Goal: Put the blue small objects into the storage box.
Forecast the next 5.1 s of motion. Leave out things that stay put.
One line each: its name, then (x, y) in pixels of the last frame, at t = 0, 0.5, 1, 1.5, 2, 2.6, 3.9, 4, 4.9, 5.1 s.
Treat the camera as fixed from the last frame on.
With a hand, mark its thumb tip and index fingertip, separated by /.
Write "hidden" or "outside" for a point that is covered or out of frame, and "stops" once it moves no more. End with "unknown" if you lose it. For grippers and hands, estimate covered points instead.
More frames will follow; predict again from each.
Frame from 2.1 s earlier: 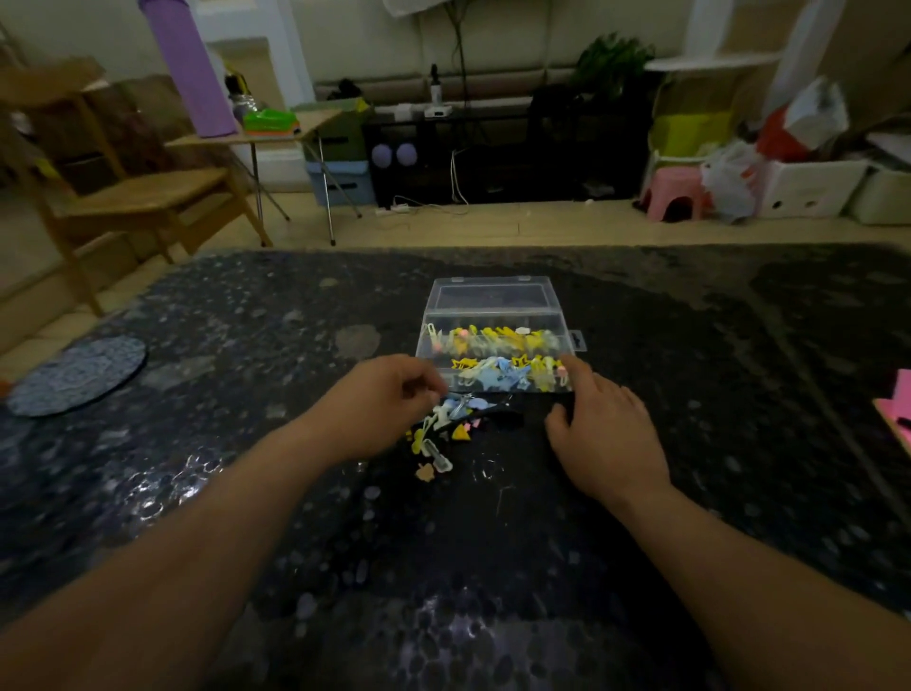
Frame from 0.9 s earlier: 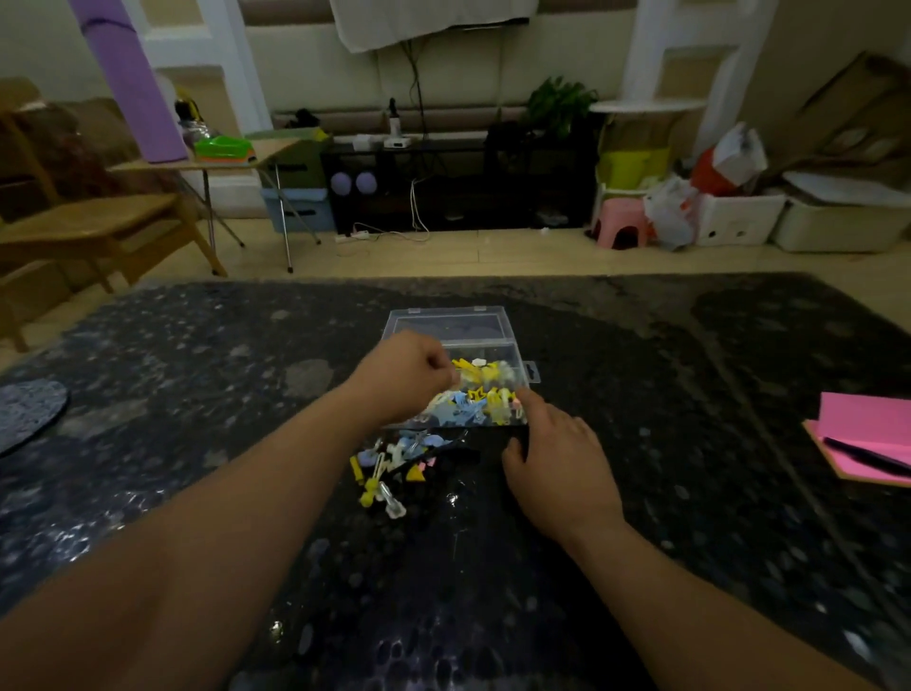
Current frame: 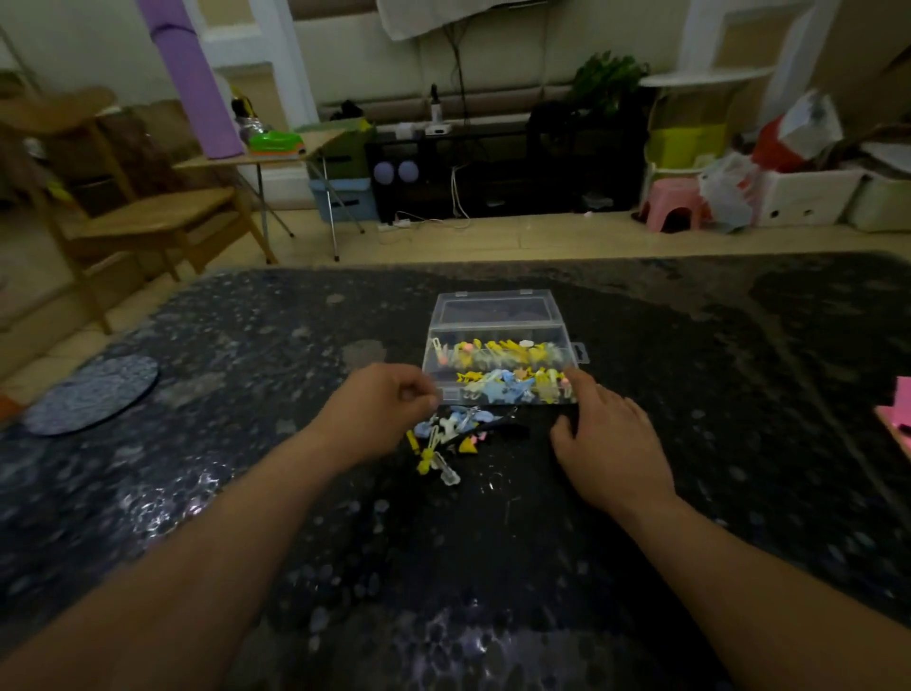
yellow-green bow hair clip: (427, 457) (425, 464) (436, 389) (440, 386) (443, 383) (443, 383) (443, 383) (443, 383) hidden hidden
white flower hair clip: (447, 427) (447, 427) (447, 427) (447, 427) (447, 427) (447, 427) (447, 427) (447, 427) (462, 442) (456, 436)
left hand: (432, 398)/(431, 405) (436, 438)/(416, 445) (445, 371)/(432, 386) (454, 367)/(432, 378) (445, 363)/(435, 376) (442, 472)/(450, 455) (440, 347)/(429, 366) (441, 345)/(435, 359) (462, 441)/(462, 434) (458, 430)/(454, 427)

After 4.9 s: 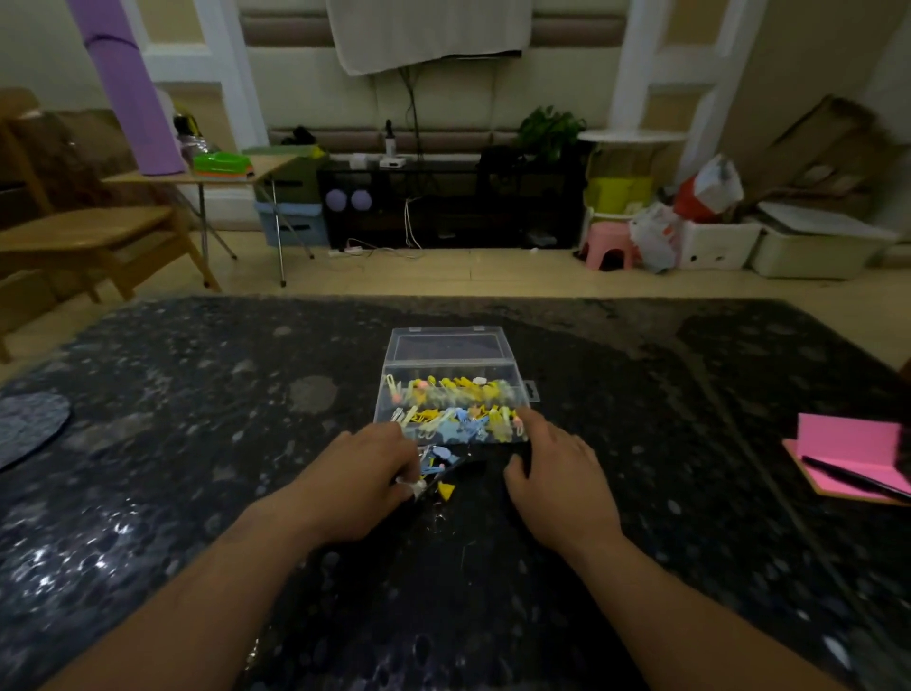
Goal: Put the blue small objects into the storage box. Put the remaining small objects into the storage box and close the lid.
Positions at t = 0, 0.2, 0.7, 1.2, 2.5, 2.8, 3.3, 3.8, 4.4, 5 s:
white flower hair clip: (417, 486) (411, 479) (407, 495) (404, 512) (405, 420) (391, 425) (391, 425) (391, 425) hidden hidden
yellow bar hair clip: (365, 489) (365, 489) (365, 489) (365, 489) (365, 489) (365, 489) (345, 497) (379, 513) (483, 389) hidden
left hand: (417, 484)/(417, 476) (413, 472)/(409, 469) (425, 486)/(410, 482) (404, 503)/(399, 496) (397, 409)/(376, 418) (372, 395)/(368, 411) (334, 504)/(349, 481) (374, 513)/(357, 510) (475, 396)/(456, 410) (445, 386)/(430, 407)
right hand: (517, 453)/(524, 405) (518, 453)/(525, 404) (519, 453)/(527, 404) (518, 455)/(524, 405) (516, 452)/(525, 402) (517, 452)/(525, 403) (515, 457)/(522, 407) (515, 455)/(524, 406) (517, 454)/(525, 404) (517, 453)/(539, 390)

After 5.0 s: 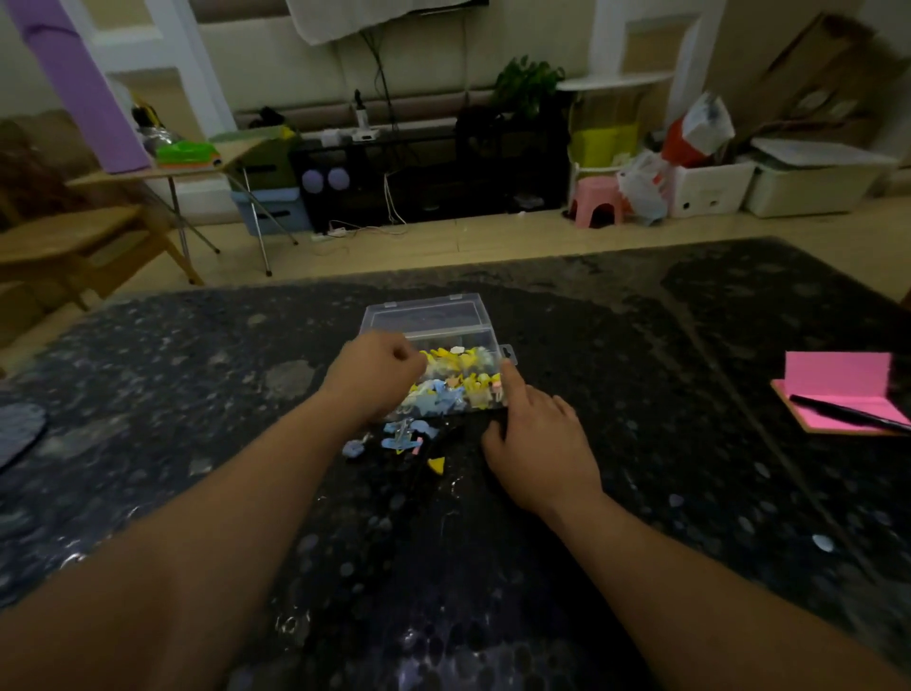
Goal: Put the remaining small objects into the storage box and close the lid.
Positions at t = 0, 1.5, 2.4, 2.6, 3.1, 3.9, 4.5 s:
blue flower hair clip: (353, 447) (400, 373) hidden hidden hidden hidden hidden
yellow triangular hair clip: (436, 464) (436, 464) (436, 464) (436, 464) (437, 462) (455, 461) (409, 354)
left hand: (416, 358)/(403, 381) (406, 374)/(393, 374) (427, 452)/(421, 444) (443, 469)/(424, 455) (444, 468)/(447, 446) (467, 462)/(437, 459) (412, 357)/(398, 376)

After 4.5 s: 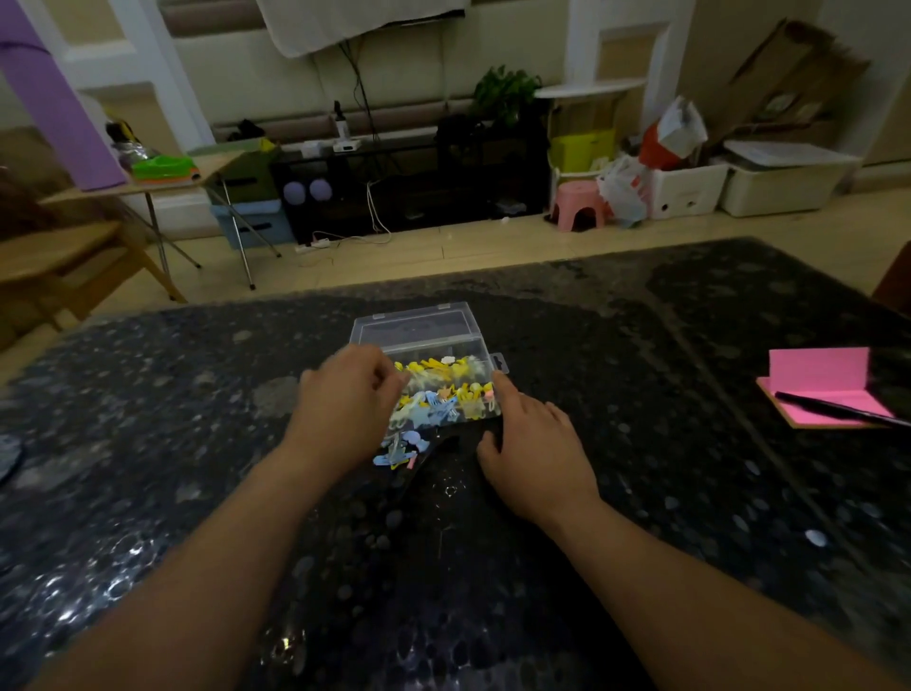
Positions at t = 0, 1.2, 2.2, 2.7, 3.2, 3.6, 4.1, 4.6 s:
light blue hair clip: (389, 460) (381, 460) (379, 469) (413, 392) hidden hidden hidden hidden
small blue-gray hair clip: (397, 445) (397, 445) (397, 445) (397, 445) (397, 445) (394, 453) (397, 452) (367, 394)
left hand: (404, 370)/(390, 390) (400, 452)/(376, 457) (382, 472)/(375, 469) (406, 389)/(384, 400) (407, 372)/(400, 389) (400, 462)/(384, 460) (403, 459)/(393, 463) (366, 388)/(360, 400)

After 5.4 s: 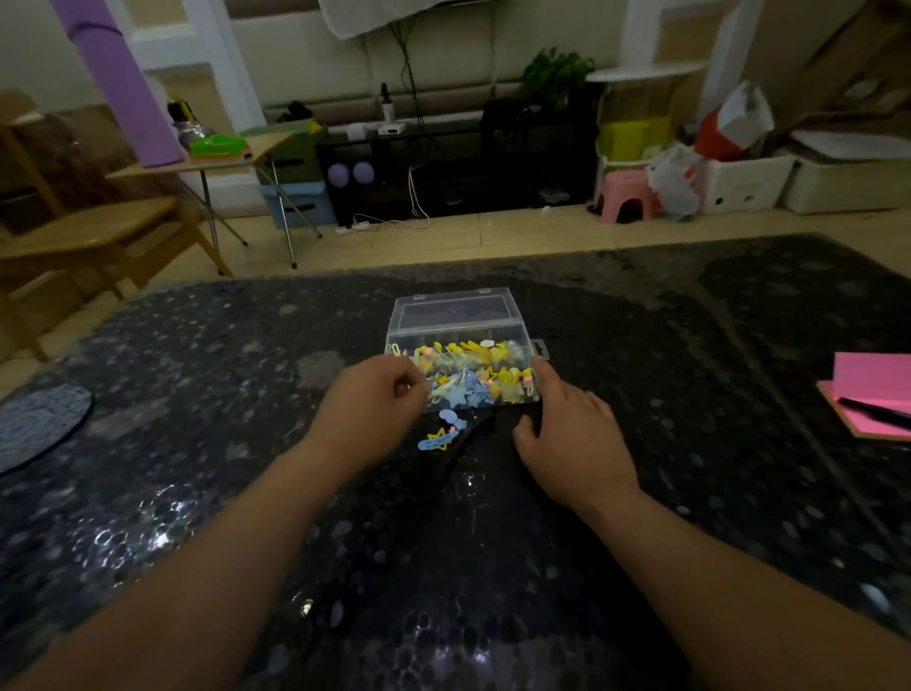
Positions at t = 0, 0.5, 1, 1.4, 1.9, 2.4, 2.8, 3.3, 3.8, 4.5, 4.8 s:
long blue hair clip: (433, 442) (436, 437) (428, 432) (474, 349) (476, 379) stops
yellow star hair clip: (438, 440) (438, 440) (438, 440) (438, 440) (438, 440) (438, 440) (438, 440) (433, 436) (448, 374) stops
left hand: (424, 385)/(421, 402) (440, 436)/(422, 438) (423, 431)/(401, 442) (460, 346)/(440, 365) (467, 370)/(444, 382) (462, 346)/(452, 362) (418, 429)/(400, 442) (427, 431)/(419, 439) (427, 368)/(415, 376) (446, 389)/(442, 391) (442, 401)/(438, 398)

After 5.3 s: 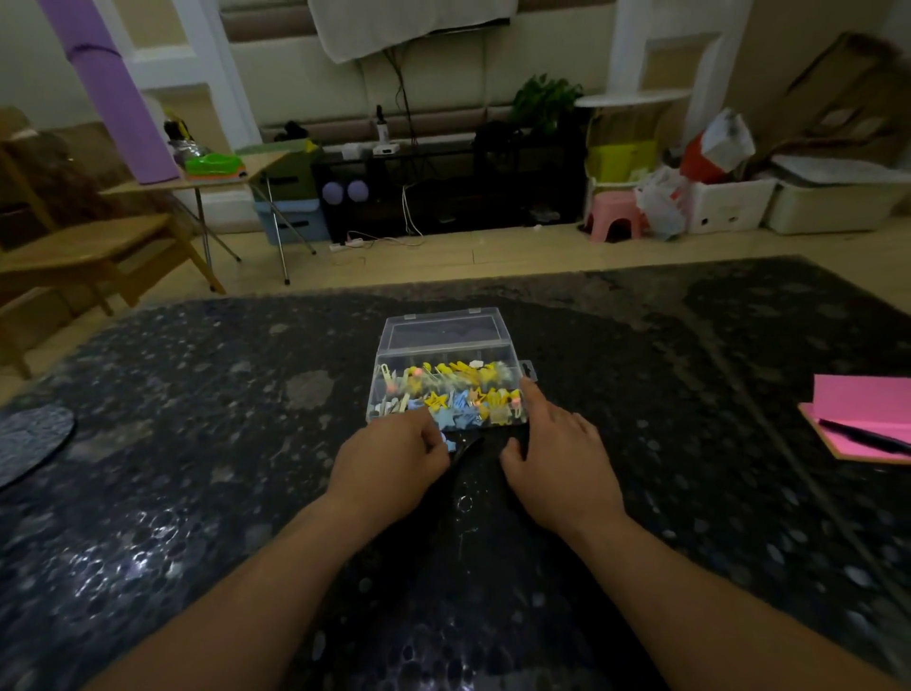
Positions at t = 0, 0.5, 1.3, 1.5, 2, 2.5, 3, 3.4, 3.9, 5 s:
small pink hair clip: (461, 416) (482, 379) hidden hidden hidden hidden hidden hidden hidden hidden
round blue hair clip: (450, 445) (450, 445) (444, 440) (448, 444) (494, 370) hidden hidden hidden hidden hidden
long black hair clip: (460, 459) (460, 459) (460, 459) (460, 459) (463, 457) (466, 455) (469, 453) (466, 468) (485, 380) (491, 388)
left hand: (441, 441)/(433, 451) (479, 379)/(477, 391) (446, 438)/(447, 419) (446, 434)/(434, 436) (490, 372)/(485, 388) (508, 375)/(491, 393) (466, 459)/(437, 467) (452, 471)/(449, 461) (466, 378)/(465, 379) (480, 377)/(470, 372)

